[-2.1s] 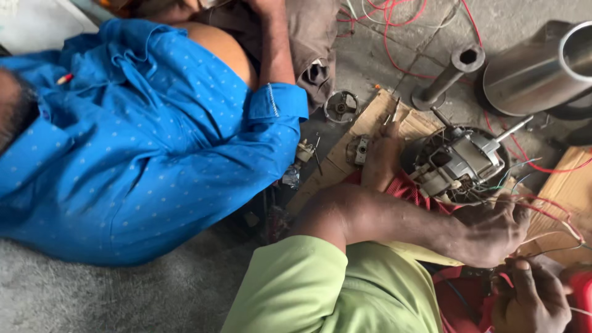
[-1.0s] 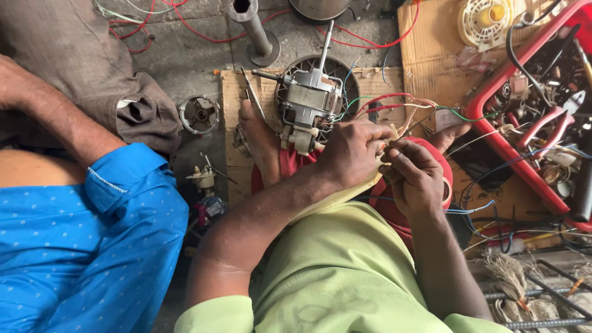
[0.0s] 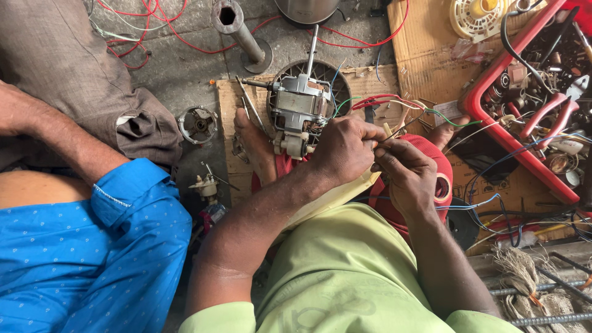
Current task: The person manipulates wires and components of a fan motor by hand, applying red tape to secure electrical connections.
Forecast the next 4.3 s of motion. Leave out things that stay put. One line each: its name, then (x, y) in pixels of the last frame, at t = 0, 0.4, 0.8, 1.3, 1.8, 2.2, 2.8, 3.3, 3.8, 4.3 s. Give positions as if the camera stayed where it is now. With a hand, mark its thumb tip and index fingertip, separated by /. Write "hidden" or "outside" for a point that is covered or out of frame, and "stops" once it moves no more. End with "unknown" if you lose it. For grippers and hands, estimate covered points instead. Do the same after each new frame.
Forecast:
left hand: (375, 143)/(385, 136) (375, 145)/(387, 135) (370, 146)/(387, 142) (368, 138)/(385, 136) (371, 143)/(383, 143) (369, 139)/(381, 136) (369, 140)/(383, 139) (367, 132)/(382, 131) (369, 137)/(382, 140) (372, 133)/(381, 131)
right hand: (383, 155)/(382, 145) (388, 149)/(381, 144) (385, 148)/(379, 150) (376, 158)/(381, 143) (386, 143)/(377, 144) (381, 156)/(386, 142) (382, 146)/(378, 147) (378, 156)/(385, 141) (386, 144)/(378, 143) (370, 155)/(385, 139)

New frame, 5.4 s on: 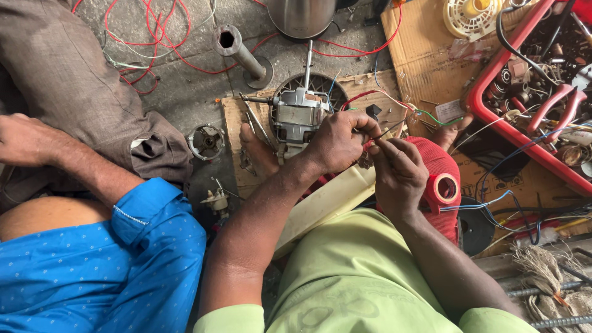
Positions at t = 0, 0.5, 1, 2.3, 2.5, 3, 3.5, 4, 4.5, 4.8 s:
right hand: (373, 151)/(379, 141) (382, 147)/(376, 143) (375, 147)/(375, 140) (381, 149)/(375, 144) (368, 151)/(379, 136) (379, 140)/(374, 142) (370, 149)/(379, 138) (374, 151)/(369, 146) (375, 144)/(380, 136) (380, 139)/(374, 143)

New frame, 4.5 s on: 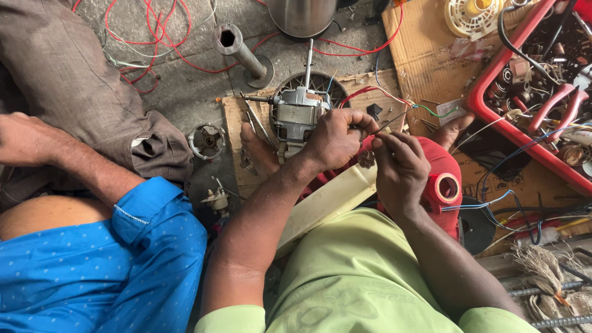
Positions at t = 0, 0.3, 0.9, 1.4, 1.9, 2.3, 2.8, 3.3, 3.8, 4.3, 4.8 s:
left hand: (364, 128)/(376, 127) (363, 130)/(374, 129) (361, 130)/(373, 129) (362, 130)/(375, 128) (360, 129)/(373, 127) (362, 130)/(373, 128) (366, 139)/(370, 135) (367, 133)/(367, 131) (364, 137)/(367, 132) (365, 142)/(365, 137) (365, 137)/(366, 129)
right hand: (376, 144)/(381, 135) (381, 138)/(375, 143) (375, 144)/(379, 141) (372, 150)/(383, 136) (380, 136)/(376, 142) (371, 149)/(380, 135) (386, 139)/(382, 144) (405, 124)/(391, 142) (386, 135)/(377, 129) (392, 138)/(382, 133) (437, 206)/(444, 195)

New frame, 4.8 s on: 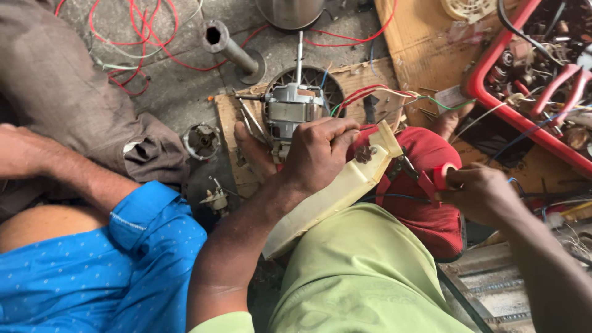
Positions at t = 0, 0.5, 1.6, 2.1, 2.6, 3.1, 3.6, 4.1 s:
red tape roll: (444, 177) (366, 152) (358, 153) (382, 137) (359, 133) (355, 146) (358, 148) (377, 121)
left hand: (357, 132)/(358, 123) (354, 136)/(354, 117) (352, 134)/(354, 127) (351, 137)/(357, 132) (353, 132)/(346, 142) (354, 124)/(345, 134) (350, 126)/(353, 122) (356, 137)/(354, 133)
right hand: (436, 197)/(443, 186) (369, 170)/(363, 157) (360, 173)/(356, 157) (441, 131)/(418, 109) (413, 120)/(399, 117) (349, 159)/(358, 117) (361, 149)/(353, 120) (402, 107)/(374, 122)

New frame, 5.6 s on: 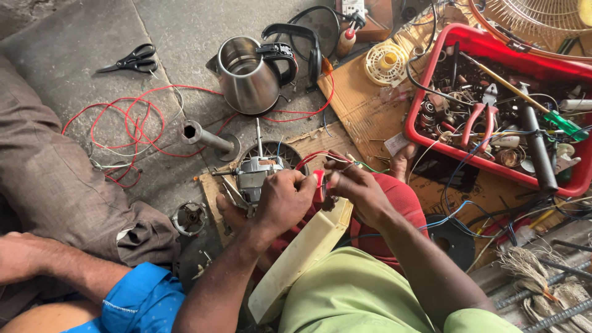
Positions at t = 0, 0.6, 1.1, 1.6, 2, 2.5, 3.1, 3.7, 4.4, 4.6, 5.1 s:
red tape roll: (318, 186) (320, 196) (337, 182) (322, 189) (319, 198) (331, 175) (325, 190) (328, 171) (325, 200) (340, 201) (325, 192)
left hand: (314, 175)/(308, 185) (315, 185)/(318, 179) (317, 192)/(323, 185) (316, 174)/(310, 188) (317, 186)/(316, 182) (322, 188)/(319, 189) (323, 187)/(323, 178) (323, 186)/(315, 190) (317, 189)/(322, 183) (316, 190)/(324, 184) (320, 172)/(313, 186)
right hand: (335, 178)/(327, 167) (325, 203)/(324, 164) (353, 166)/(323, 170) (322, 203)/(320, 170) (328, 205)/(323, 167) (355, 155)/(335, 178) (329, 203)/(328, 166) (350, 172)/(329, 178) (330, 206)/(328, 165) (347, 178)/(329, 165) (328, 204)/(322, 169)

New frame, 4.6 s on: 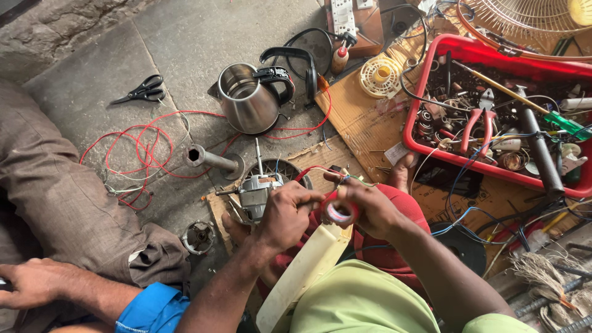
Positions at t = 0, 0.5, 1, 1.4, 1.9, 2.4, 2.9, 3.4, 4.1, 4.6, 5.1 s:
red tape roll: (339, 211) (324, 203) (341, 208) (326, 198) (345, 204) (325, 202) (336, 204) (316, 188) (320, 211) (323, 210) (317, 181)
bundle of colored motor wires: (334, 173) (331, 173) (330, 169) (331, 168) (331, 168) (329, 170) (329, 168) (328, 169) (326, 170) (323, 167) (337, 177)
left hand: (314, 202)/(322, 195) (318, 184)/(312, 198) (318, 201)/(323, 190) (321, 183)/(318, 198) (315, 197)/(321, 187) (319, 182)/(315, 198) (314, 193)/(320, 183) (320, 184)/(309, 198) (297, 202)/(303, 195) (314, 209)/(322, 189) (308, 181)/(301, 177)
right hand: (344, 189)/(328, 176) (327, 215)/(320, 181) (353, 193)/(334, 176) (332, 212)/(327, 172) (353, 186)/(340, 190) (330, 214)/(324, 172) (343, 192)/(328, 171) (341, 207)/(336, 190) (337, 199)/(329, 194) (337, 190)/(333, 184) (337, 204)/(328, 192)

